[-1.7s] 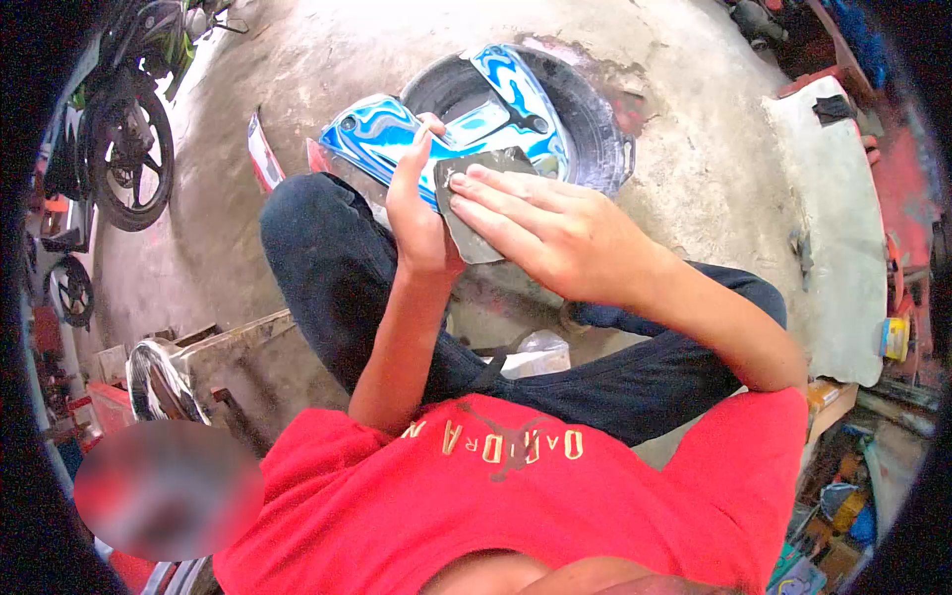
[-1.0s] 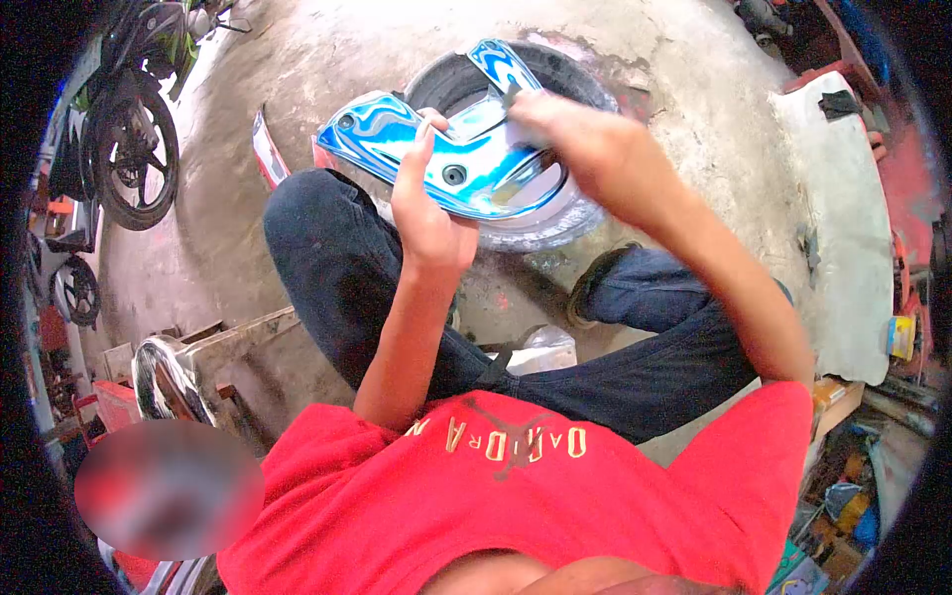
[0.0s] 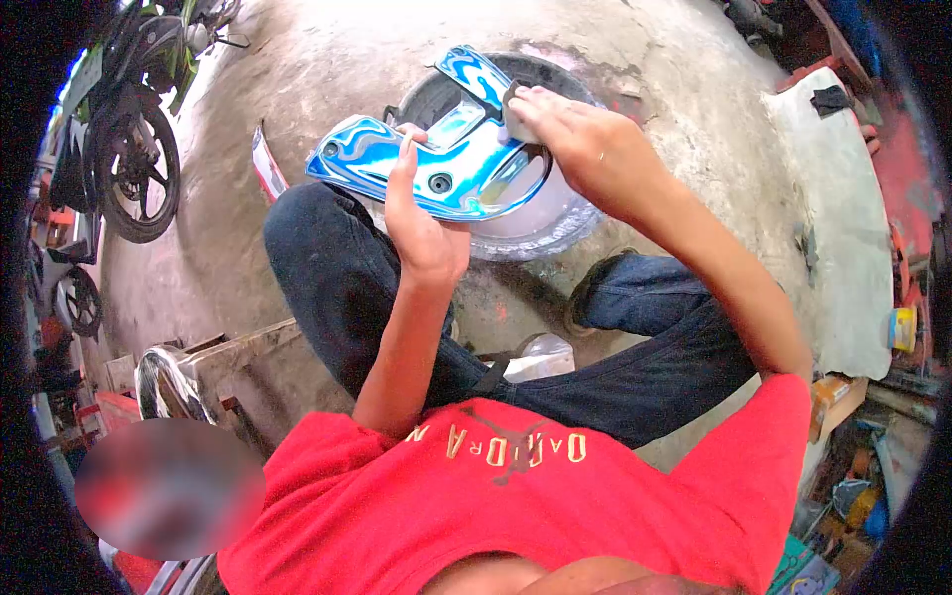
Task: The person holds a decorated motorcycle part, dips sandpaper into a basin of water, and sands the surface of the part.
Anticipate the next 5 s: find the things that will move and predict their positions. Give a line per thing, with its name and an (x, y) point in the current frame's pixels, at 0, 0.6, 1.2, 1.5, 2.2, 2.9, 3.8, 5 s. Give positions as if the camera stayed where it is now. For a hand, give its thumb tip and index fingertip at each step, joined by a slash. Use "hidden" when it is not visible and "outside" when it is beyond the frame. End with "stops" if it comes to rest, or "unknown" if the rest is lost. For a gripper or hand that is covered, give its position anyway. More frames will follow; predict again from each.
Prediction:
blue and white swirl-patterned motorcycle cover: (466, 161) (468, 165) (462, 165) (481, 175) (472, 165) (455, 145) (472, 175) (454, 165)
dark grey piece of sandpaper: (519, 116) (525, 116) (491, 156) (501, 142) (505, 148) (474, 180) (495, 142) (494, 139)
left hand: (403, 147)/(419, 131) (399, 138)/(429, 127) (434, 137)/(453, 88) (451, 138)/(456, 89) (405, 132)/(422, 90) (380, 142)/(413, 131) (424, 150)/(452, 102) (376, 148)/(421, 132)
right hand: (548, 140)/(522, 103) (554, 136)/(519, 97) (515, 194)/(481, 145) (525, 173)/(508, 127) (543, 179)/(505, 133) (506, 242)/(470, 205) (528, 187)/(502, 135) (540, 184)/(505, 141)

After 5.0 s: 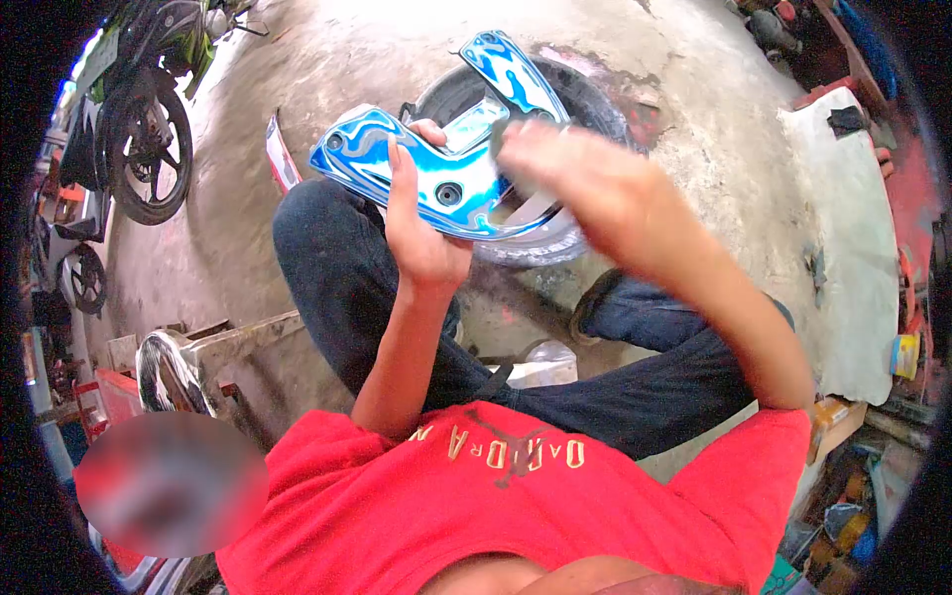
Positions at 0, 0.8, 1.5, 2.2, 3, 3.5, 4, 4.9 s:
blue and white swirl-patterned motorcycle cover: (470, 170) (491, 170) (492, 182) (495, 180) (464, 149) stops
dark grey piece of sandpaper: (512, 146) (626, 63) (541, 143) (610, 99) (564, 98) (494, 146) (497, 140) (523, 122)
left hand: (391, 148)/(437, 134) (409, 144)/(443, 138) (442, 151)/(461, 131) (424, 137)/(473, 109) (446, 147)/(469, 115) (445, 146)/(472, 117) (437, 148)/(461, 123) (450, 150)/(459, 118)
right hand: (556, 194)/(523, 149) (633, 67)/(625, 62) (582, 172)/(546, 137) (609, 107)/(601, 83) (579, 135)/(554, 89) (544, 173)/(510, 131) (527, 180)/(507, 138) (539, 158)/(520, 117)

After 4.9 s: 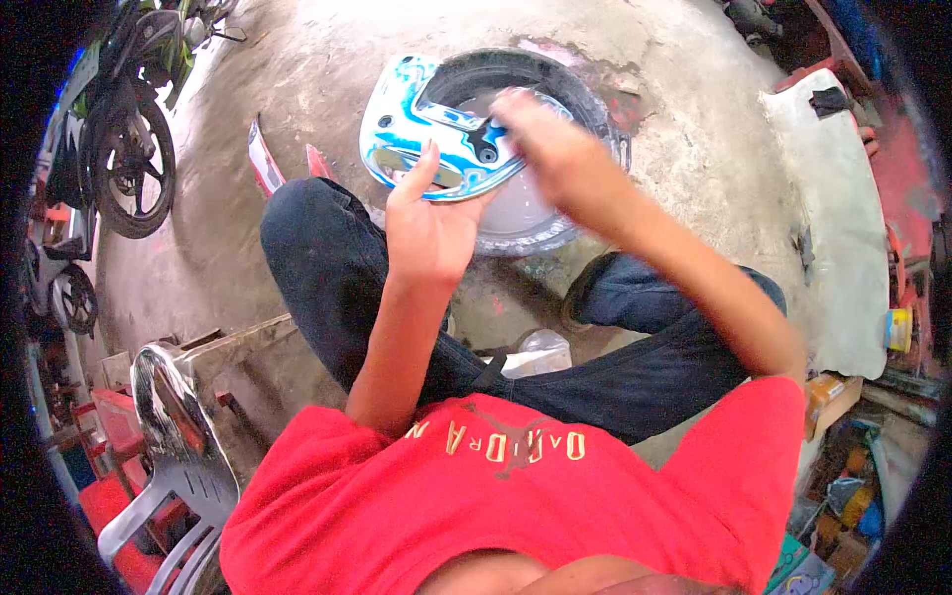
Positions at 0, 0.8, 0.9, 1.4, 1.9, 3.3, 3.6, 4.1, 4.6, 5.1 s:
blue and white swirl-patterned motorcycle cover: (448, 144) (418, 34) (424, 20) (414, 46) (414, 52) (445, 67) (442, 64) (435, 78) stops
dark grey piece of sandpaper: (506, 110) (497, 3) outside (465, 45) (455, 54) (542, 26) (544, 24) (593, 66) (503, 196) (546, 58)
left hand: (435, 141)/(441, 109) (403, 29)/(422, 7) (409, 20)/outside (424, 49)/(444, 34) (416, 54)/(442, 32) (427, 60)/(450, 38) (425, 61)/(445, 36) (427, 66)/(436, 48) (414, 73)/(434, 56) (420, 75)/(437, 58)
right hand: (523, 145)/(503, 106) (535, 37)/outside (557, 27)/outside (522, 75)/(492, 26) (512, 105)/(475, 55) (572, 67)/(546, 26) (569, 69)/(542, 26) (591, 60)/(599, 73) (493, 204)/(502, 201) (537, 75)/(541, 69)

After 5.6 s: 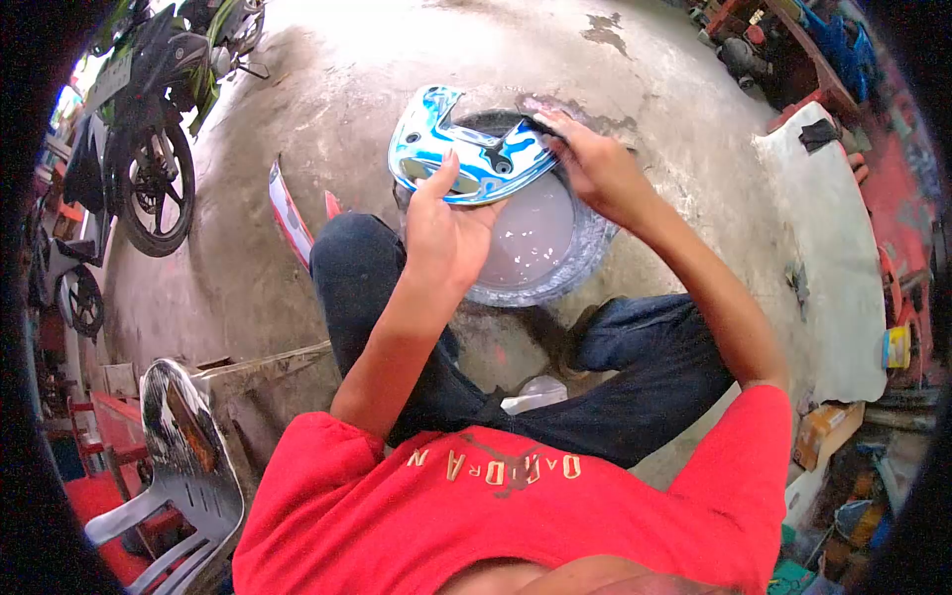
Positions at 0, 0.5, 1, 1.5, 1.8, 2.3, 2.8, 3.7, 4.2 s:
dark grey piece of sandpaper: (538, 125) (534, 130) (496, 171) (502, 156) (510, 152) (545, 124) (502, 176) (505, 176) (535, 134)
left hand: (453, 153)/(459, 133) (461, 151)/(474, 129) (462, 156)/(476, 137) (458, 154)/(471, 133) (459, 156)/(467, 135) (466, 155)/(483, 137) stops
right hand: (552, 153)/(537, 118) (556, 165)/(532, 129) (537, 195)/(503, 162) (541, 193)/(513, 157) (553, 185)/(520, 148) (574, 158)/(548, 115) (555, 208)/(512, 171) (554, 196)/(515, 161) (566, 177)/(539, 138)

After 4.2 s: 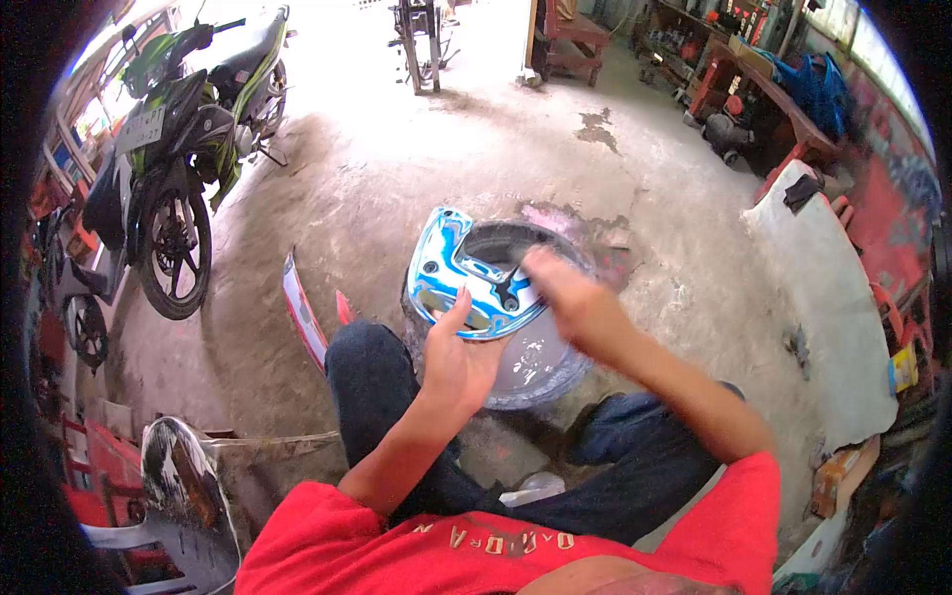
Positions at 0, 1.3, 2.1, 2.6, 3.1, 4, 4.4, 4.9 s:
dark grey piece of sandpaper: (524, 260) (499, 294) (542, 251) (491, 303) (519, 272) (522, 272) (495, 304) (540, 259)
right hand: (551, 297)/(527, 265) (547, 316)/(516, 286) (568, 278)/(545, 245) (541, 321)/(510, 288) (546, 304)/(527, 272) (552, 306)/(523, 274) (539, 331)/(502, 302) (559, 295)/(542, 260)

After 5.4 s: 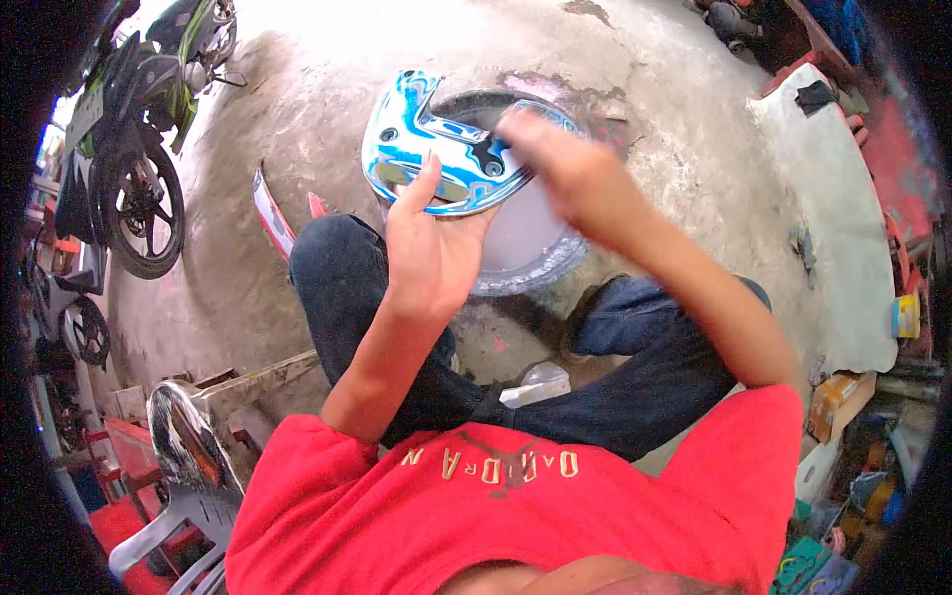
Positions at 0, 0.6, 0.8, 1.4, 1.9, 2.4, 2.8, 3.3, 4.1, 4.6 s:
blue and white swirl-patterned motorcycle cover: (446, 153) (444, 151) (439, 148) (431, 148) (438, 151) (434, 151) (443, 156) (439, 147) (413, 156) (410, 169)
dark grey piece of sandpaper: (504, 128) (504, 130) (484, 168) (481, 170) (540, 105) (484, 151) (527, 118) (456, 180) (550, 124) (500, 228)
left hand: (431, 150)/(448, 121) (430, 150)/(445, 123) (430, 152)/(444, 123) (418, 150)/(432, 121) (422, 149)/(431, 118) (419, 151)/(432, 124) (429, 158)/(439, 128) (422, 156)/(434, 132) (395, 154)/(406, 131) (397, 158)/(408, 140)
right hand: (546, 168)/(506, 123) (543, 164)/(511, 124) (521, 201)/(482, 162) (534, 188)/(486, 156) (572, 139)/(543, 104) (547, 179)/(508, 141) (554, 155)/(519, 120) (521, 207)/(471, 182) (542, 121)/(543, 118) (496, 227)/(502, 215)

